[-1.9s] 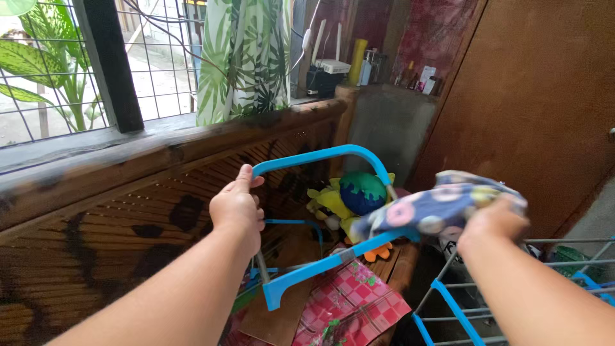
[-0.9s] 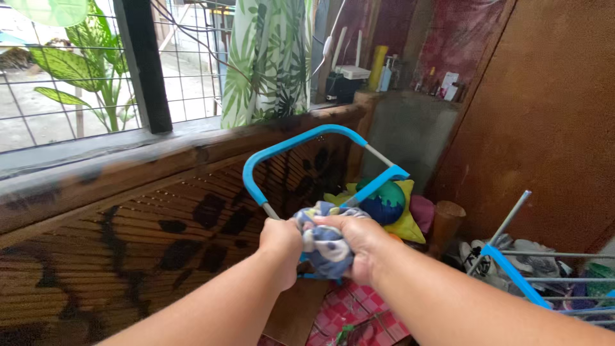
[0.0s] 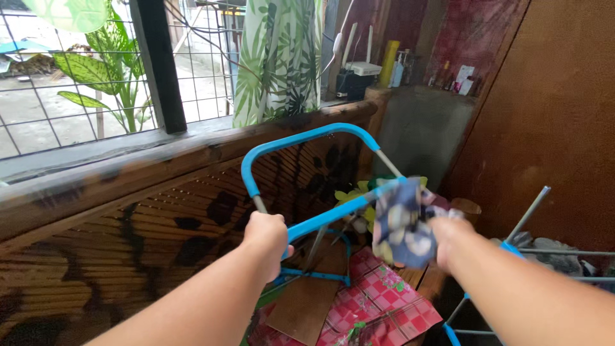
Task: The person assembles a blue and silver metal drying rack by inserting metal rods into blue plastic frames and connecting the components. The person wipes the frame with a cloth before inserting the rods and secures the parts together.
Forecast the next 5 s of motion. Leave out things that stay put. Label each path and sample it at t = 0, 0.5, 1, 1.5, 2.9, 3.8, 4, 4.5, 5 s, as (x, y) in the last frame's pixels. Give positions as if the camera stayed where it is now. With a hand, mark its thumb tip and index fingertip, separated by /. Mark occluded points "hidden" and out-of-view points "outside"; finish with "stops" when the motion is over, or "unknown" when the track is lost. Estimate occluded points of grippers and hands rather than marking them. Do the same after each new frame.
blue and silver rack frame section: (322, 221) (320, 232) (360, 245) (380, 256) (331, 251) (303, 273) (308, 278) (321, 276) (321, 276)
navy floral cloth: (406, 226) (390, 301) stops
left hand: (278, 214)/(276, 223) (264, 224)/(265, 236) (282, 216)/(283, 234) (362, 252)/(345, 267) (292, 296)/(287, 285) (248, 247)/(249, 242) (270, 261)/(269, 261) (279, 281)/(272, 276) (280, 283)/(271, 272)
right hand: (422, 215)/(413, 209) (420, 170)/(401, 185) (426, 177)/(431, 204) (438, 223)/(429, 246) (354, 269)/(345, 257) (314, 254)/(312, 255) (326, 262)/(321, 262) (330, 274)/(325, 274) (333, 280)/(329, 281)

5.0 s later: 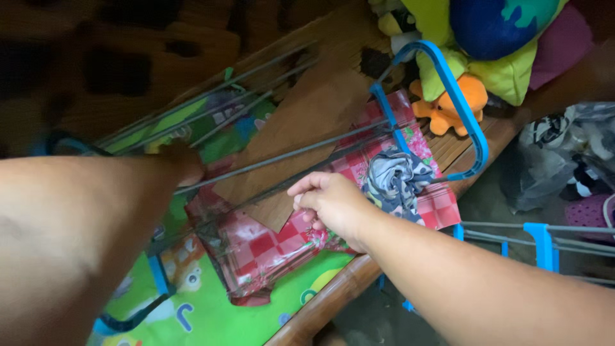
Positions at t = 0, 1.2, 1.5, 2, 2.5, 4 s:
blue and silver rack frame section: (279, 173) (195, 201) outside hidden hidden hidden
silver metal rod: (245, 109) (406, 91) outside (346, 49) outside (308, 159)
left hand: (202, 169)/(191, 138) (15, 273)/(8, 265) unknown
right hand: (298, 202)/(291, 197) (342, 279)/(347, 214) unknown

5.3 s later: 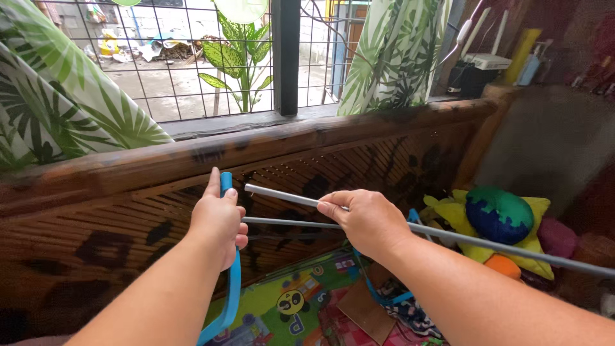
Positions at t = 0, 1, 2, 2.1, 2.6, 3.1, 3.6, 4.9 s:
blue and silver rack frame section: (283, 229) (283, 218) (286, 215) (287, 214) (290, 215) (290, 215) (302, 213) (307, 226)
silver metal rod: (408, 227) (374, 231) (382, 212) (383, 201) (415, 228) (386, 188) (378, 209) (388, 218)
left hand: (232, 189)/(216, 172) (244, 188)/(248, 171) (246, 194)/(237, 172) (245, 195)/(233, 172) (248, 196)/(241, 170) (248, 187)/(245, 169) (263, 183)/(262, 168) (249, 213)/(250, 223)
right hand: (320, 206)/(322, 206) (317, 212)/(332, 239) (339, 200)/(328, 179) (344, 188)/(337, 164) (351, 207)/(333, 190) (357, 179)/(350, 155) (336, 197)/(339, 200) (344, 211)/(343, 204)

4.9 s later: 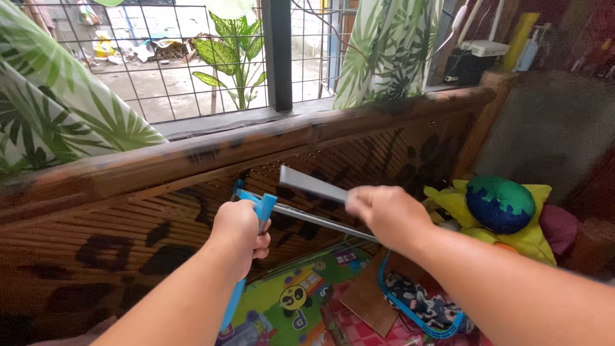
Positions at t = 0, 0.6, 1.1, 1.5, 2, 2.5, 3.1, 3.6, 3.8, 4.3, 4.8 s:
blue and silver rack frame section: (312, 223) (305, 221) (334, 228) (329, 230) (326, 245) (328, 237) stops
silver metal rod: (394, 211) (400, 236) (416, 213) (449, 236) (443, 232) (446, 242) (454, 239) (456, 230) (452, 230) (455, 230) (443, 240)
left hand: (252, 212)/(254, 222) (248, 209)/(251, 220) (260, 196)/(268, 215) (255, 211)/(262, 226) (246, 234)/(259, 240) (240, 216)/(263, 229) (256, 219)/(259, 233) (252, 219)/(257, 242) (252, 214)/(260, 238) (261, 219)/(271, 230) (260, 221)/(267, 227)
right hand: (349, 206)/(347, 199) (357, 216)/(332, 206) (376, 210)/(362, 196) (381, 223)/(378, 221) (372, 234)/(365, 226) (373, 226)/(368, 224) (375, 239)/(372, 235) (372, 242)/(373, 231) (372, 241)/(371, 230) (372, 238)/(377, 229) (365, 241)/(369, 237)

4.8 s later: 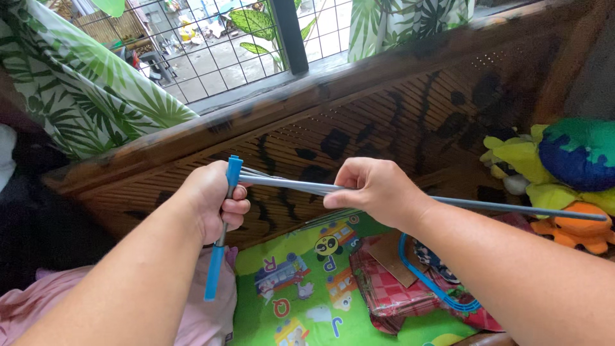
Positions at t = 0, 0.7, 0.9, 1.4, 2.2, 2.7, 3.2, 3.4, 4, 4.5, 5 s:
blue and silver rack frame section: (303, 188) (300, 188) (300, 188) (300, 188) (299, 187) (299, 187) (302, 185) (299, 178) (300, 173) (325, 176) (310, 175)
silver metal rod: (418, 198) (409, 209) (406, 206) (406, 209) (398, 209) (406, 209) (416, 194) (416, 203) (411, 197) (403, 174) (390, 180)
left hand: (238, 176)/(238, 182) (236, 173)/(236, 180) (237, 174)/(235, 181) (234, 171)/(236, 179) (235, 172)/(235, 178) (233, 172)/(234, 179) (236, 172)/(233, 178) (235, 169)/(234, 177) (242, 159)/(237, 174) (252, 137)/(254, 149) (251, 136)/(248, 152)
right hand: (331, 196)/(340, 193) (331, 208)/(342, 199) (333, 201)/(340, 198) (333, 206)/(344, 199) (330, 202)/(335, 208) (329, 197)/(336, 202) (327, 190)/(341, 187) (326, 190)/(336, 194) (330, 192)/(338, 187) (340, 169)/(346, 170) (326, 172)/(335, 168)

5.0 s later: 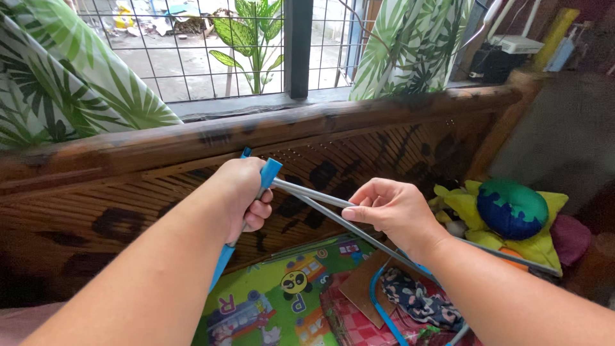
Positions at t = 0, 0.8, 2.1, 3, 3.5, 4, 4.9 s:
blue and silver rack frame section: (327, 213) (357, 210) (376, 193) (375, 184) (367, 186) (368, 166) (378, 172)
silver metal rod: (408, 225) (433, 219) (455, 218) (466, 214) (438, 215) (429, 200) (420, 195)
left hand: (264, 165)/(263, 183) (300, 167)/(303, 179) (325, 152)/(332, 164) (331, 150)/(339, 167) (328, 156)/(337, 169) (356, 158)/(366, 174) (375, 168)/(387, 183)
right hand: (345, 212)/(350, 208) (377, 211)/(377, 202) (399, 200)/(398, 197) (402, 191)/(394, 191) (395, 196)/(382, 204) (392, 183)/(380, 178) (386, 172)/(376, 185)

